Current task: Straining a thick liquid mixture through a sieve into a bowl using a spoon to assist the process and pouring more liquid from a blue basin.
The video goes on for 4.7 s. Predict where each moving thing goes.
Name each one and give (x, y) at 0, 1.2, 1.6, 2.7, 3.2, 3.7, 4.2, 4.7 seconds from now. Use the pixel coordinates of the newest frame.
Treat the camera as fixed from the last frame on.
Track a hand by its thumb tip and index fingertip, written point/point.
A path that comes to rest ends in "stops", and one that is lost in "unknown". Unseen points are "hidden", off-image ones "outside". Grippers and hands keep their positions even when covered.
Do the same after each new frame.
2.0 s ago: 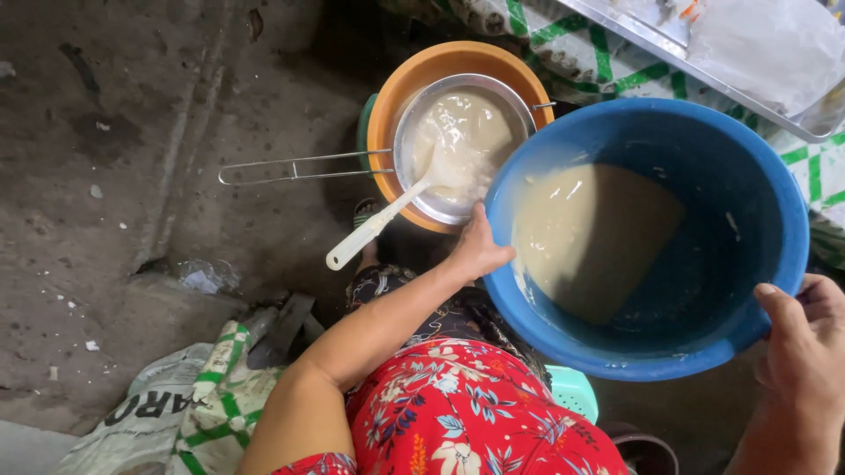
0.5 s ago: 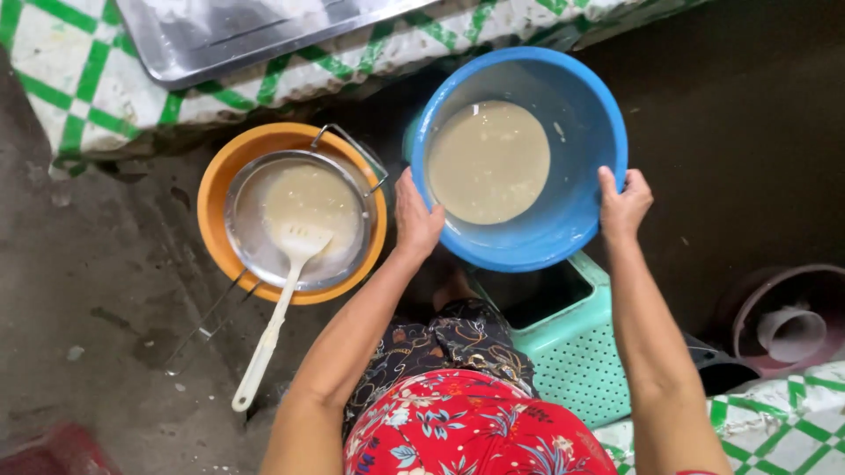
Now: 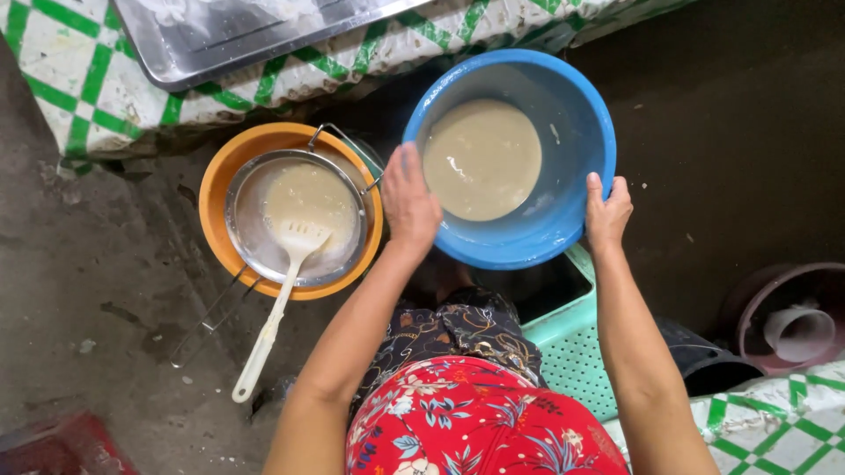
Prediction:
white slotted plastic spatula: (283, 298) (280, 294) (338, 265) (321, 247) (319, 269) (320, 280) (313, 269) (345, 269)
left hand: (423, 197)/(415, 145) (258, 319)/(254, 312) (275, 305)/(278, 294) (244, 252)/(205, 233) (240, 244)/(209, 220) (251, 233)/(217, 207) (249, 242)/(215, 217) (247, 241)/(214, 215)
right hand: (595, 171)/(602, 190) (271, 329)/(270, 304) (342, 308)/(340, 271) (365, 292)/(340, 267) (356, 317)/(339, 292) (352, 331)/(347, 301) (346, 319)/(342, 288) (387, 307)/(372, 282)

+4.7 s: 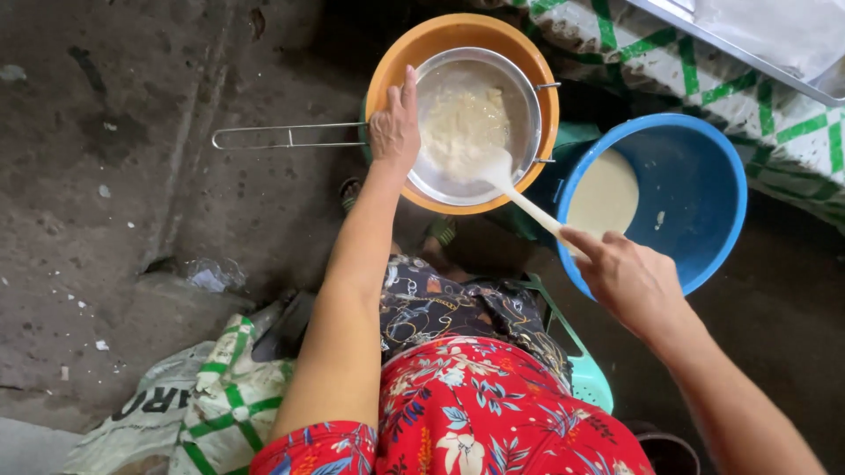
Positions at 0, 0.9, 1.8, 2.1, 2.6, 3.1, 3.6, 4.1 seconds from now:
white slotted plastic spatula: (523, 202) (510, 158) (485, 174) (533, 200) (502, 175) (490, 183) (480, 192) (542, 197)
right hand: (574, 256)/(560, 228) (536, 224)/(532, 199) (517, 238)/(512, 211) (580, 259)/(569, 232) (528, 230)/(522, 206) (528, 241)/(523, 218) (521, 254)/(513, 225) (586, 249)/(574, 221)

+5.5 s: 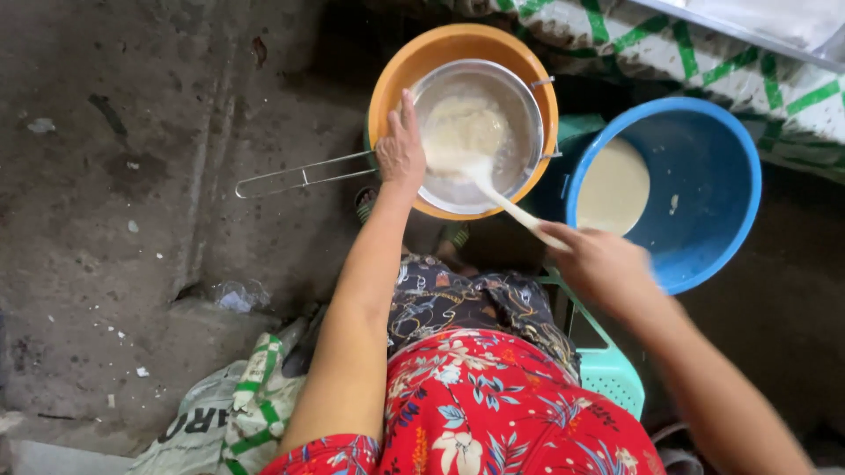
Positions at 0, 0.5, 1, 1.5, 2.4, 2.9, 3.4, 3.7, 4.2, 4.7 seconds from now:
white slotted plastic spatula: (499, 199) (556, 181) (485, 182) (514, 180) (503, 169) (502, 178) (514, 212) (521, 169) (494, 186) (493, 205)
right hand: (552, 250)/(539, 222) (599, 233)/(585, 202) (533, 234)/(524, 210) (559, 231)/(549, 209) (543, 227)/(538, 204) (546, 231)/(538, 208) (556, 258)/(549, 234) (561, 225)/(552, 203) (532, 238)/(529, 214) (537, 263)/(531, 235)

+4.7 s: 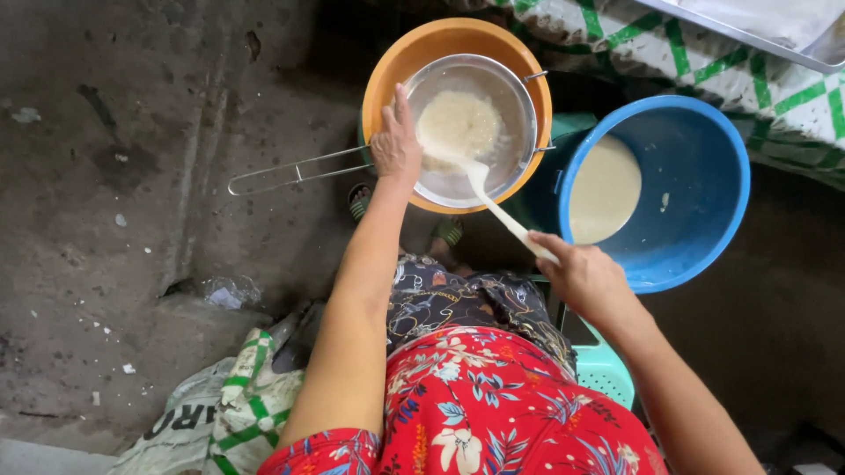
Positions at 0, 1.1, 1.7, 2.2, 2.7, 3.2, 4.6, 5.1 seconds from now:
blue plastic basin: (654, 194) (654, 194) (649, 196) (658, 200) (696, 215) (660, 178) (625, 161) (624, 157)
white slotted plastic spatula: (490, 203) (433, 191) stops
left hand: (400, 133)/(398, 85) (437, 124)/(410, 75) (571, 233)/(537, 207) (561, 224)/(548, 212) (540, 257)/(534, 240) (514, 231)/(509, 219) (498, 228)/(500, 218) (500, 228)/(504, 217)
right hand: (533, 259)/(527, 233) (462, 252)/(468, 221) (706, 238)/(729, 237) (736, 243)/(740, 247) (844, 258)/outside (801, 228)/(812, 233) (717, 192)/(725, 185) (709, 189)/(721, 182)

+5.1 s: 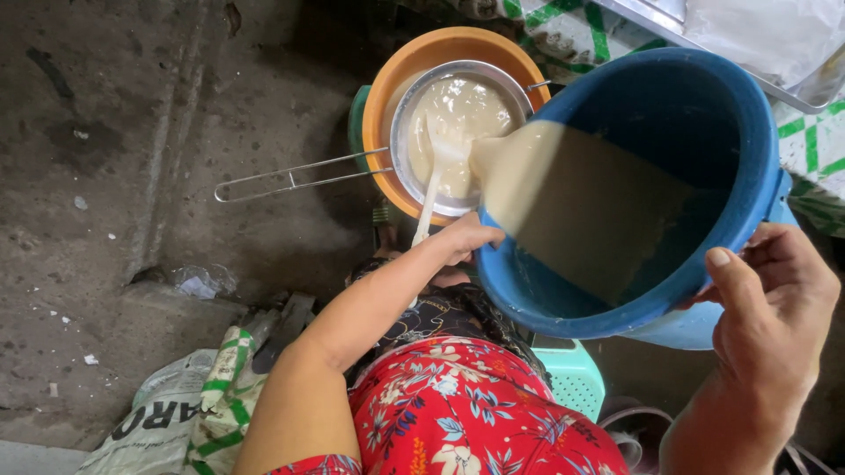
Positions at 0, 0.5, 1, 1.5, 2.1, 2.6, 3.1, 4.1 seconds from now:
blue plastic basin: (629, 195) (643, 207) (663, 221) (640, 206) stops
white slotted plastic spatula: (432, 194) (432, 194) (432, 194) (432, 194) (432, 194) (432, 194) (432, 194) (499, 182)
left hand: (496, 246)/(500, 234) (496, 244)/(498, 234) (524, 246)/(512, 235) (552, 227)/(539, 223) (574, 229)/(552, 221) (567, 242)/(553, 237) (492, 175)/(496, 159) (398, 133)/(396, 88)
right hand: (715, 247)/(725, 238) (755, 263)/(764, 268) (757, 278)/(764, 292) (686, 261)/(689, 270) (682, 258)/(686, 257) (680, 262)/(697, 254) (593, 225)/(618, 204) (529, 260)/(523, 217)

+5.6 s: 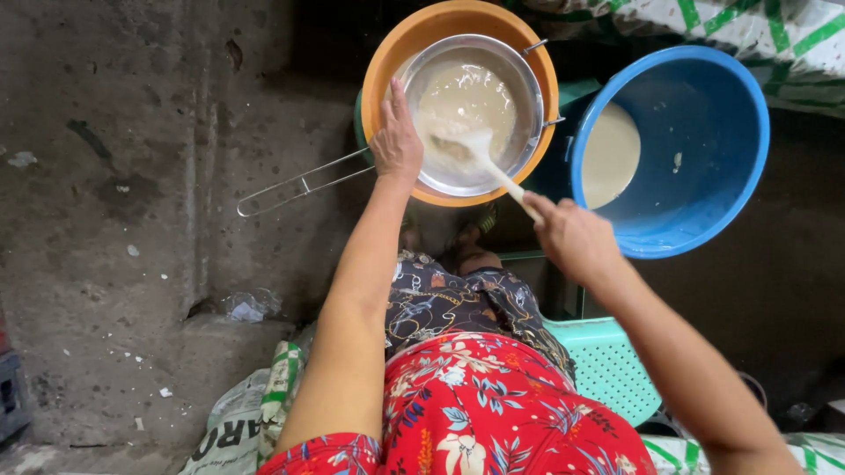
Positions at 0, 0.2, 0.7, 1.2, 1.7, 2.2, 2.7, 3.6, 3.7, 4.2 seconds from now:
white slotted plastic spatula: (498, 174) (536, 175) (512, 143) (507, 194) (489, 165) (513, 188) (490, 175) (518, 177) (509, 158) (495, 188)
right hand: (541, 220)/(531, 198) (593, 220)/(575, 190) (545, 213)/(540, 182) (543, 243)/(537, 217) (529, 222)/(521, 197) (544, 232)/(539, 209) (524, 229)/(519, 205) (557, 236)/(552, 208) (539, 222)/(536, 195) (533, 234)/(527, 210)

